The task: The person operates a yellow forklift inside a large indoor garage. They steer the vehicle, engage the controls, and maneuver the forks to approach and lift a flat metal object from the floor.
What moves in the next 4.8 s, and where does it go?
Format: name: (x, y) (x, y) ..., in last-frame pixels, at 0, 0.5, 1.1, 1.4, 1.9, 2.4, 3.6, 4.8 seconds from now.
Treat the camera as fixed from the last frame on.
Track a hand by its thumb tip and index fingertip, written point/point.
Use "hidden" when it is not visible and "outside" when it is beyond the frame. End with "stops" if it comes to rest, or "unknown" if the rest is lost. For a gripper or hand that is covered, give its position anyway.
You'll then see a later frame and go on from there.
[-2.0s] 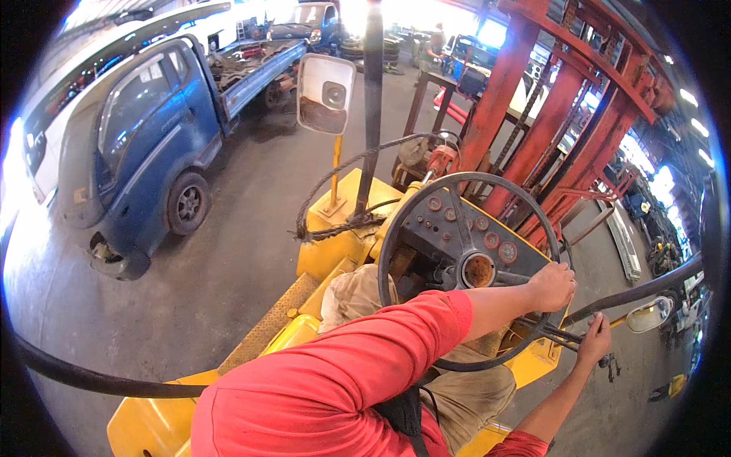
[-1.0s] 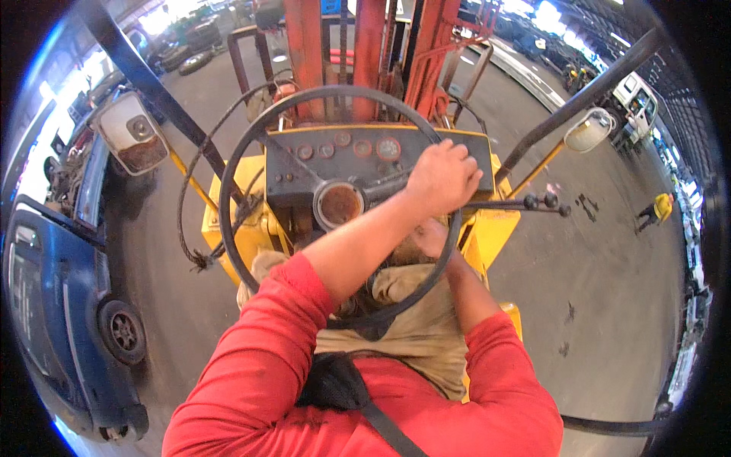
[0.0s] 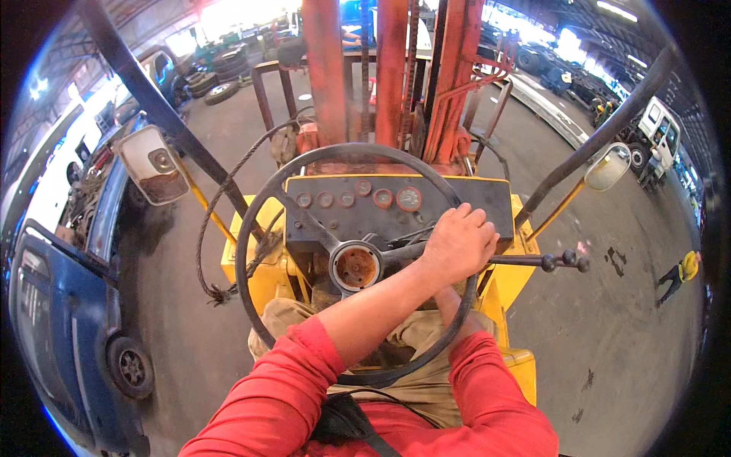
black steering wheel: (356, 266) (354, 266) (354, 267) (360, 262) (369, 255) (351, 268) (338, 269) (297, 286)
hydraulic control lever with black knob: (530, 259) (530, 259) (530, 259) (530, 259) (530, 259) (501, 264) (509, 230) (540, 246)
left hand: (492, 240)/(482, 238) (487, 236)/(474, 238) (492, 237)/(480, 237) (496, 241)/(486, 238) (486, 315)/(478, 304) (352, 375)/(331, 369) (294, 313)/(280, 326) (307, 325)/(290, 333)
right hand: (408, 264)/(417, 259) (396, 260)/(404, 253) (403, 264)/(410, 254) (408, 262)/(414, 251) (489, 271)/(487, 262) (517, 238)/(524, 225) (520, 178)/(531, 174) (563, 204)/(565, 201)

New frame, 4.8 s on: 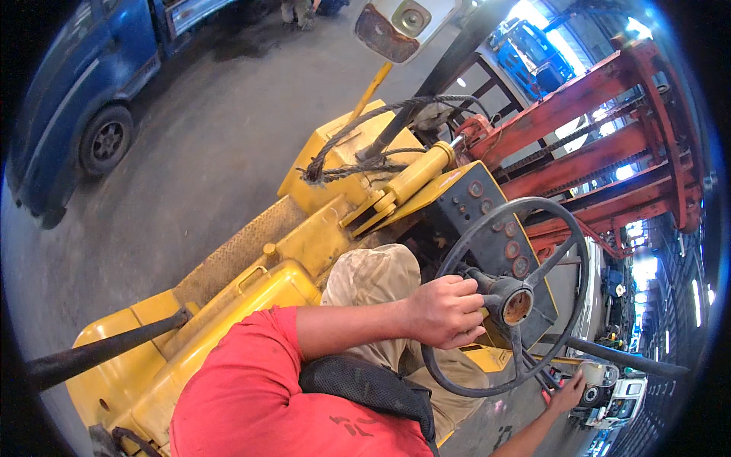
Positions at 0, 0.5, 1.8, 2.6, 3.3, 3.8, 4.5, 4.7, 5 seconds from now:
black steering wheel: (514, 303) (517, 304) (517, 305) (522, 310) (522, 311) (497, 296) (490, 288) stops
hydraulic control lever with black knob: (546, 377) (556, 370) (554, 355) (540, 379) (538, 374) (536, 370) stops
left hand: (481, 328)/(460, 321) (481, 330)/(458, 323) (479, 326)/(456, 322) (474, 319)/(456, 318) (473, 296)/(458, 298) (558, 216)/(545, 206) (575, 233)/(564, 223) (576, 237)/(565, 227) (581, 258)/(571, 248)
right hand: (582, 372)/(580, 370) (606, 368)/(596, 366) (605, 343)/(604, 348) (517, 394)/(520, 392) (564, 384)/(577, 381) (559, 377)/(552, 381) stops

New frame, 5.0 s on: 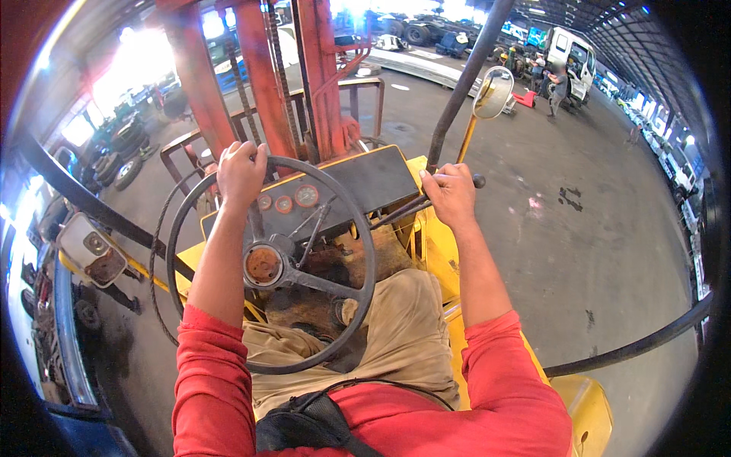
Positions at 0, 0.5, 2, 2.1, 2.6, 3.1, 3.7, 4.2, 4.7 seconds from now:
black steering wheel: (265, 265) (275, 266) (267, 267) (268, 268) (266, 270) (266, 272) (265, 275) (265, 279) (264, 281)
hydraulic control lever with black knob: (402, 210) (403, 209) (404, 213) (405, 215) (400, 217) (403, 221) (402, 225) (399, 227) (397, 235)
left hand: (263, 146)/(254, 157) (311, 152)/(298, 160) (203, 303)/(199, 317) (194, 291)/(191, 306) (184, 243)/(177, 257) (186, 238)/(179, 251) (186, 239)/(177, 251) (200, 202)/(193, 214) (251, 172)/(243, 184)
right hand: (421, 175)/(432, 186) (419, 177)/(430, 188) (424, 182)/(431, 187) (424, 182)/(431, 188) (422, 185)/(428, 191) (424, 190)/(429, 196) (422, 194)/(428, 198) (421, 198)/(428, 202) (419, 206)/(425, 210)

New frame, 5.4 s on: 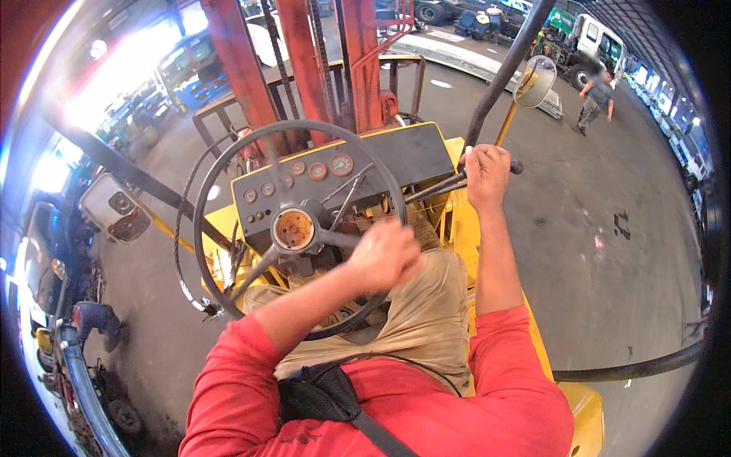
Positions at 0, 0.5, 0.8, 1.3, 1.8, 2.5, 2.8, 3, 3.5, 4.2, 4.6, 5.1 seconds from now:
black steering wheel: (295, 228) (291, 230) (287, 231) (288, 230) (285, 230) (282, 227) (282, 228) (281, 228) (282, 228) (281, 228) (273, 229) (270, 228)
hydraulic control lever with black knob: (439, 186) (434, 187) (431, 188) (431, 191) (423, 190) (420, 188) (416, 190) (414, 192) (411, 194) (405, 199) (395, 201) (391, 205)
left hand: (420, 262)/(402, 260) (254, 299)/(245, 309) (209, 246)/(205, 260) (209, 200)/(203, 213) (256, 126)/(251, 136) (304, 115)/(296, 125) (302, 118)/(293, 127) (302, 121)/(293, 130) (303, 122)/(296, 131) (316, 126)/(309, 133) (314, 130)/(305, 137) (318, 135)/(309, 141)
right hand: (468, 154)/(467, 161) (465, 160)/(463, 169) (462, 160)/(460, 170) (467, 164)/(462, 172) (455, 169)/(463, 169) (450, 169)/(456, 169) (445, 171)/(453, 173) (441, 174)/(449, 178) (440, 175)/(449, 179) (434, 180)/(443, 183) (426, 182)/(433, 187) (420, 184)/(428, 188)

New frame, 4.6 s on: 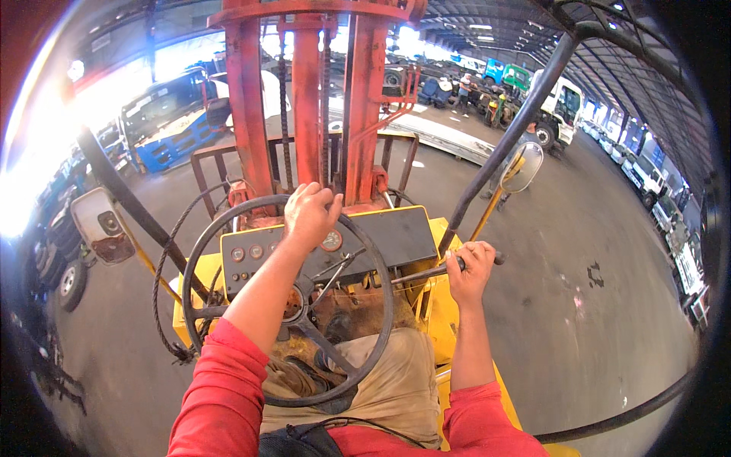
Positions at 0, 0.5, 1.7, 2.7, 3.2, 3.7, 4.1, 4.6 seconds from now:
black steering wheel: (288, 303) (284, 302) (267, 305) stops
left hand: (340, 198)/(328, 204) (346, 204)/(333, 209) (229, 214)/(218, 224) (230, 215)/(217, 225) (229, 215)/(218, 220) (223, 216)/(211, 226) stops
right hand: (449, 255)/(457, 259) (444, 257)/(452, 260) (341, 278)/(340, 283) (312, 332)/(320, 318) (315, 333)/(326, 327) stops

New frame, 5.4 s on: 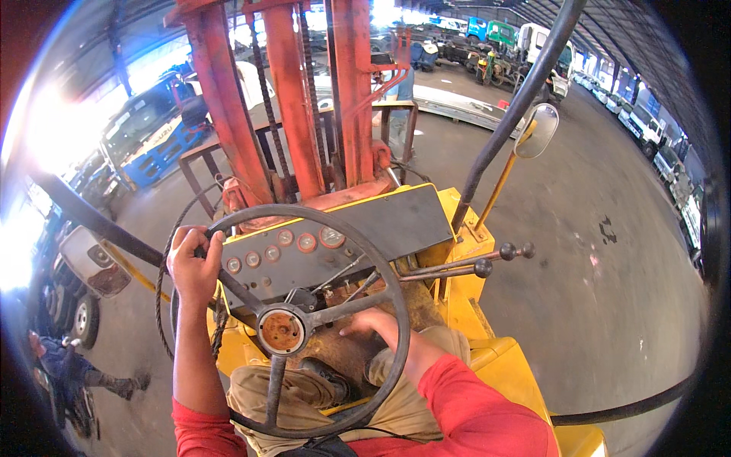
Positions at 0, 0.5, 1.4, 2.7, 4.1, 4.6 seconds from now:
left hand: (215, 236)/(203, 249) (225, 229)/(214, 241) (235, 225)/(224, 237) stops
right hand: (340, 337)/(347, 314) (347, 336)/(361, 325) (362, 326)/(363, 308) stops

